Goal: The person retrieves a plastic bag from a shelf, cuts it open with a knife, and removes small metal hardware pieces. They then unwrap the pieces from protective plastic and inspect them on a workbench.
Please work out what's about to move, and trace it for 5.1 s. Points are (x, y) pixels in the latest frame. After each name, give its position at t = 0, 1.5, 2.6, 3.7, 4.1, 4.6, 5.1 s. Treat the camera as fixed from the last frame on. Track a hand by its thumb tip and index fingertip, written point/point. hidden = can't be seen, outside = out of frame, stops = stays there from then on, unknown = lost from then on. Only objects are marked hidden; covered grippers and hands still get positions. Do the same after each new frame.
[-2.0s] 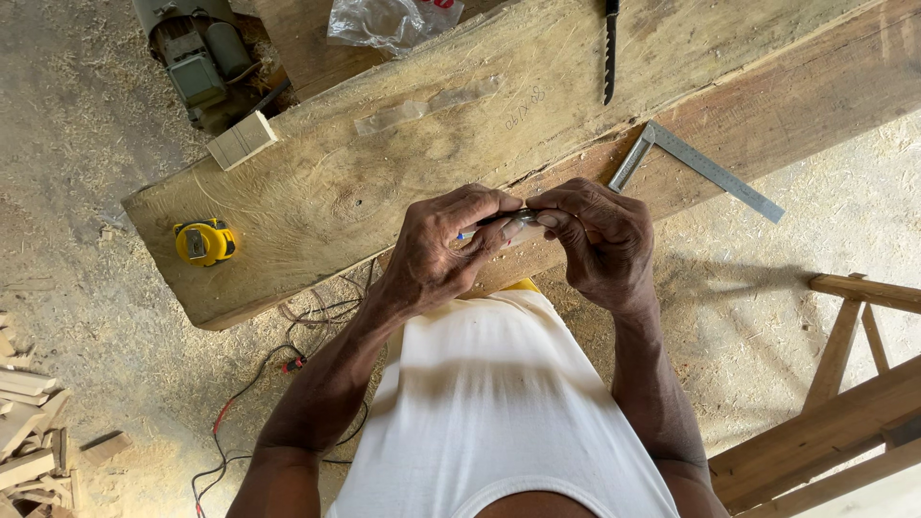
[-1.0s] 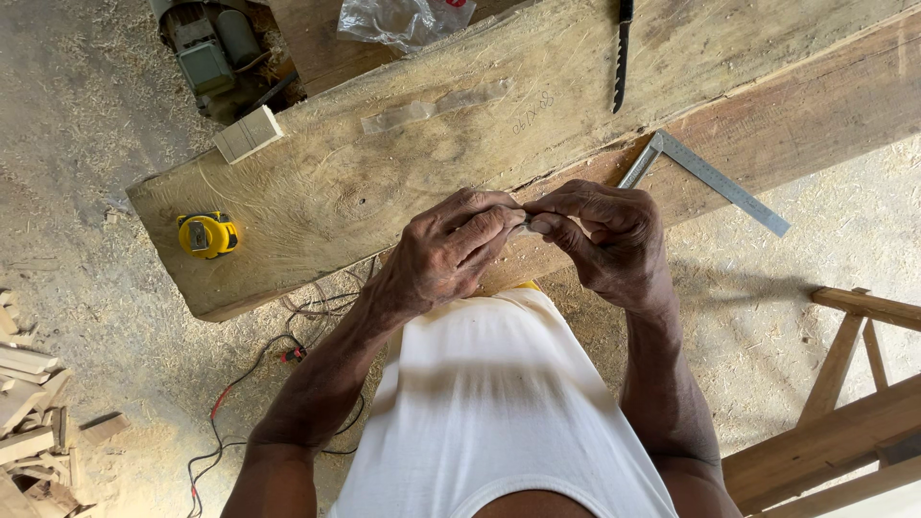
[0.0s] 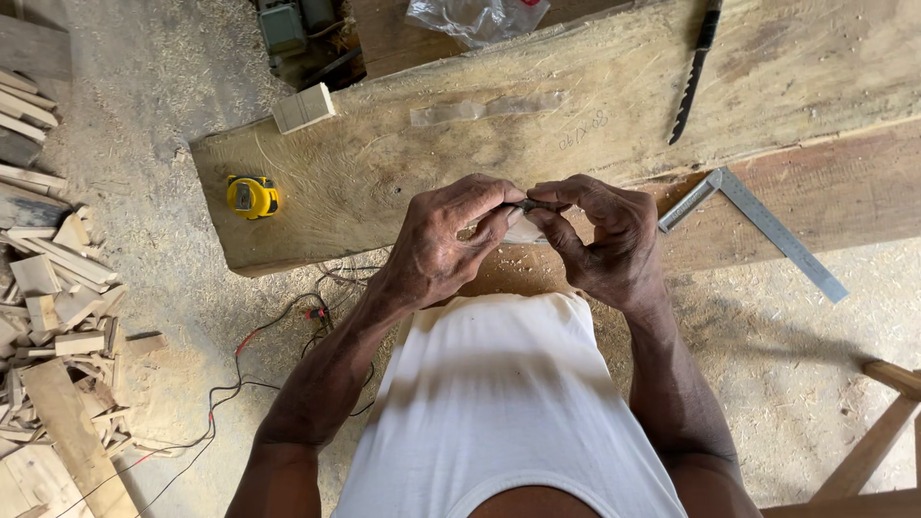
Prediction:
small metal router bit: (524, 206) (534, 188) (526, 183) (518, 200) (542, 268) (566, 441) outside
clear plastic strip: (522, 227) (527, 219) (524, 219) (523, 246) (520, 304) (539, 438) outside
left hand: (515, 218)/(521, 199) (520, 198)/(529, 184) (521, 198)/(528, 180) (483, 201)/(496, 190) (511, 246)/(531, 244) (567, 418)/(576, 417) outside
right hand: (533, 216)/(535, 196) (540, 207)/(540, 179) (539, 187)/(538, 172) (570, 238)/(569, 221) (565, 337)/(574, 329) (560, 461)/(570, 465) outside

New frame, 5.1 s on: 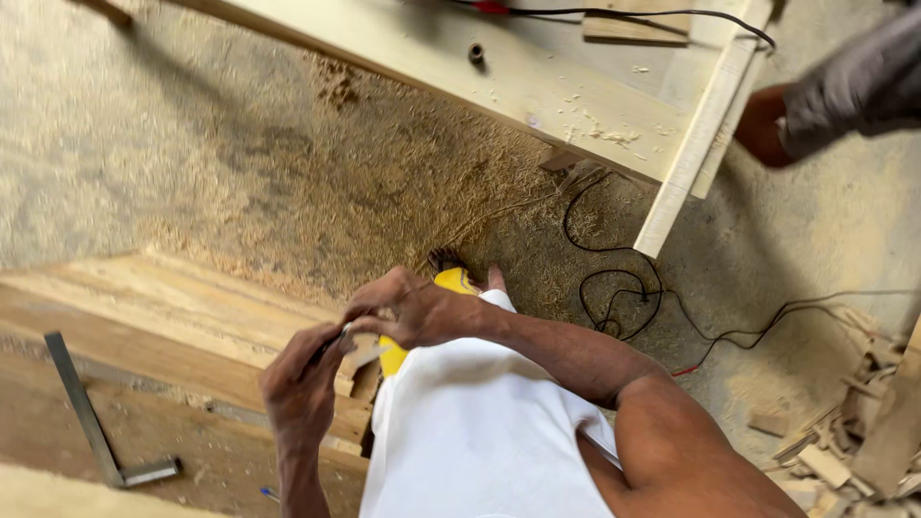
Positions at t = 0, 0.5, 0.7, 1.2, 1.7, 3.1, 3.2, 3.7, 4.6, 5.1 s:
small metal router bit: (335, 337) (349, 310) (330, 325) (303, 335) (305, 372) (414, 112) (418, 89) (423, 69) (392, 114) (435, 75)
clear plastic strip: (361, 350) (364, 324) (341, 340) (323, 356) (313, 408) (433, 148) (441, 128) (447, 108) (409, 140) (453, 98)
left hand: (345, 341)/(339, 326) (358, 315)/(358, 304) (337, 330)/(338, 316) (306, 355)/(275, 308) (307, 373)/(317, 355) (411, 124)/(407, 109) (416, 102)/(410, 86) (428, 72)/(427, 57) (392, 131)/(396, 118) (440, 89)/(438, 75)
right hand: (353, 336)/(345, 325) (364, 312)/(352, 303) (346, 328)/(335, 319) (327, 336)/(317, 326) (319, 374)/(310, 368) (432, 118)/(430, 122) (437, 98)/(435, 101) (443, 64)/(441, 67) (402, 117)/(405, 119) (446, 76)/(443, 81)

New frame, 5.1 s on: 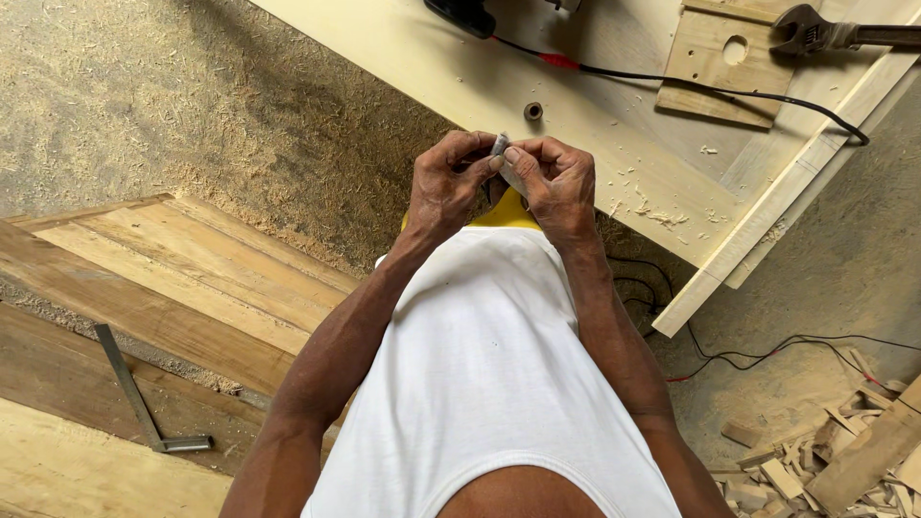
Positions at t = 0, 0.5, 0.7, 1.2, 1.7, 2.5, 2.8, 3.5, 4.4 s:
small metal router bit: (498, 147) (552, 157) (555, 140) (552, 121) (552, 116) (494, 93) (454, 112) (380, 216) (339, 212)
clear plastic strip: (512, 174) (567, 167) (570, 149) (565, 127) (570, 118) (531, 84) (479, 97) (406, 200) (354, 201)
dark metal collet nut: (532, 111) (532, 111) (532, 111) (518, 114) (520, 113) hidden hidden (509, 98) (509, 98)
left hand: (500, 162)/(501, 144) (523, 170)/(520, 156) (530, 149)/(523, 119) (539, 134)/(536, 114) (543, 135)/(541, 114) (495, 104)/(496, 95) (444, 123)/(446, 109) (381, 224)/(370, 203) (355, 225)/(336, 202)
right hand: (510, 153)/(505, 153) (547, 156)/(547, 163) (550, 141)/(553, 141) (546, 125)/(553, 126) (549, 121)/(557, 125) (505, 93)/(500, 97) (450, 112)/(446, 113) (381, 211)/(379, 214) (359, 204)/(353, 203)

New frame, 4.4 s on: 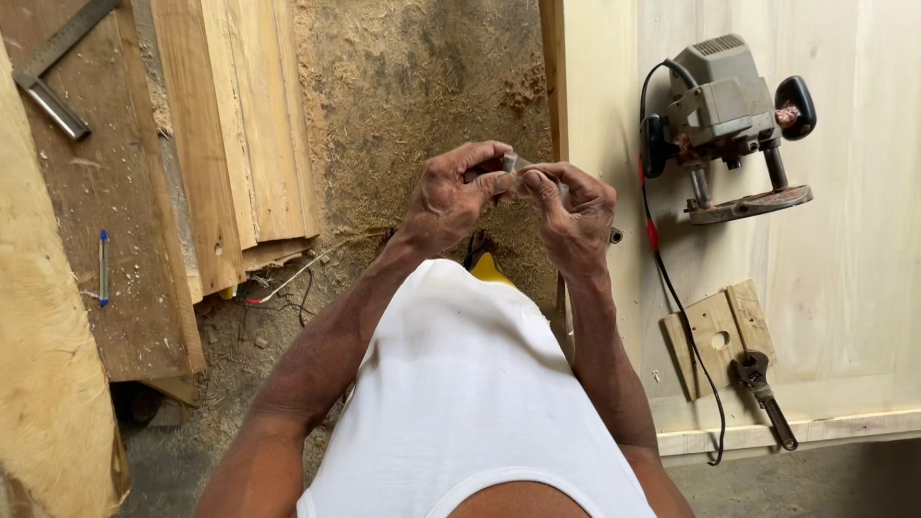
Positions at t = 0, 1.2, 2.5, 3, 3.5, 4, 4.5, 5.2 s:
small metal router bit: (508, 163) (502, 161) (498, 144) (487, 142) (463, 144) (364, 175) (159, 210) outside
clear plastic strip: (527, 170) (519, 165) (510, 155) (495, 157) (475, 164) (393, 191) (210, 214) outside
left hand: (510, 182)/(513, 156) (507, 184)/(505, 169) (495, 155)/(499, 140) (486, 149)/(490, 134) (467, 163)/(469, 149) (366, 177)/(370, 169) (174, 203)/(181, 192) outside
right hand: (527, 175)/(522, 170) (513, 174)/(510, 167) (509, 150)/(498, 146) (501, 148)/(490, 143) (479, 153)/(470, 151) (377, 170)/(379, 170) (162, 183)/(172, 183) outside

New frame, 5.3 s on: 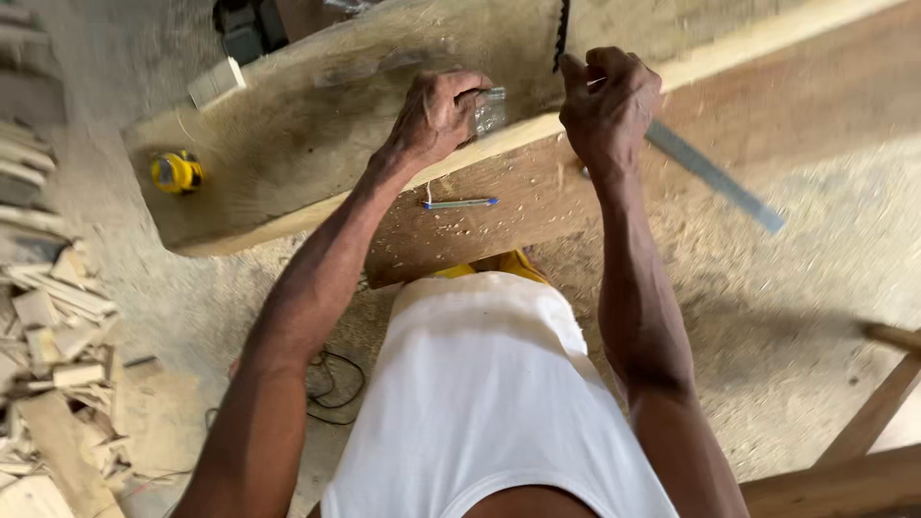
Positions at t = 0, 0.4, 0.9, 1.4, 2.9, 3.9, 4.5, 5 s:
small metal router bit: (489, 95) (495, 88) (505, 92) (513, 92) (511, 74) (515, 78) (506, 74) (499, 67)
clear plastic strip: (489, 118) (493, 125) (498, 118) (499, 114) (494, 107) (498, 112) (497, 100) (497, 100)
long serrated knife: (561, 32) outside outside (601, 43) (573, 76) (619, 93) outside (625, 21)
left hand: (482, 94)/(488, 98) (478, 100)/(496, 94) (503, 102)/(509, 104) (497, 100)/(508, 92) (505, 97)/(514, 72) (504, 100)/(505, 82) (499, 100)/(498, 78) (481, 77)/(495, 55)
right hand: (565, 63)/(580, 90) (577, 44)/(575, 45) (556, 84)/(565, 80) (534, 85)/(538, 79) (516, 83)/(507, 73) (563, 89)/(544, 77) (634, 74)/(636, 76) (512, 65)/(507, 55)

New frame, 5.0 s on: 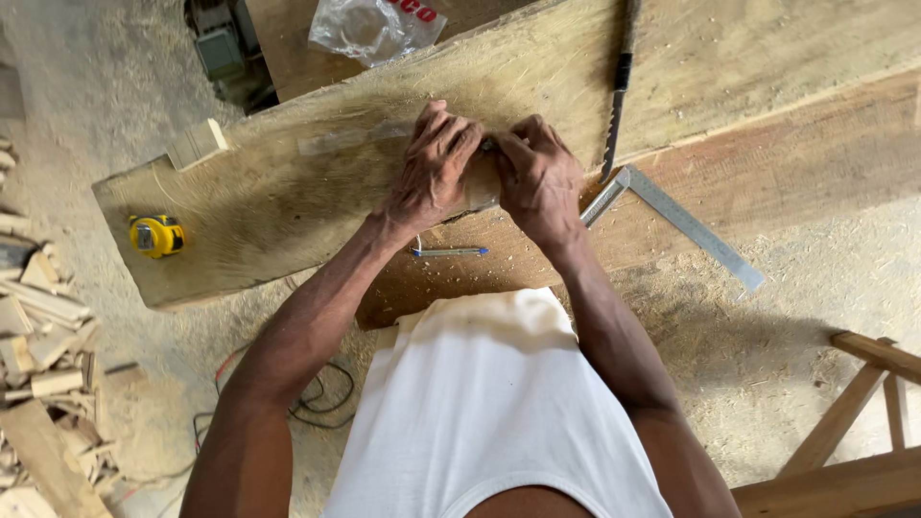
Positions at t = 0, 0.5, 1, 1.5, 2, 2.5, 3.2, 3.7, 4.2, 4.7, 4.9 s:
small metal router bit: (486, 144) (549, 237) (588, 441) outside outside outside outside outside outside outside outside
left hand: (469, 145)/(482, 128) (540, 239)/(553, 228) (579, 438)/(592, 433) outside outside outside outside outside outside outside outside
right hand: (500, 149)/(495, 139) (567, 247)/(562, 246) (596, 450)/(600, 441) outside outside outside outside outside outside outside outside

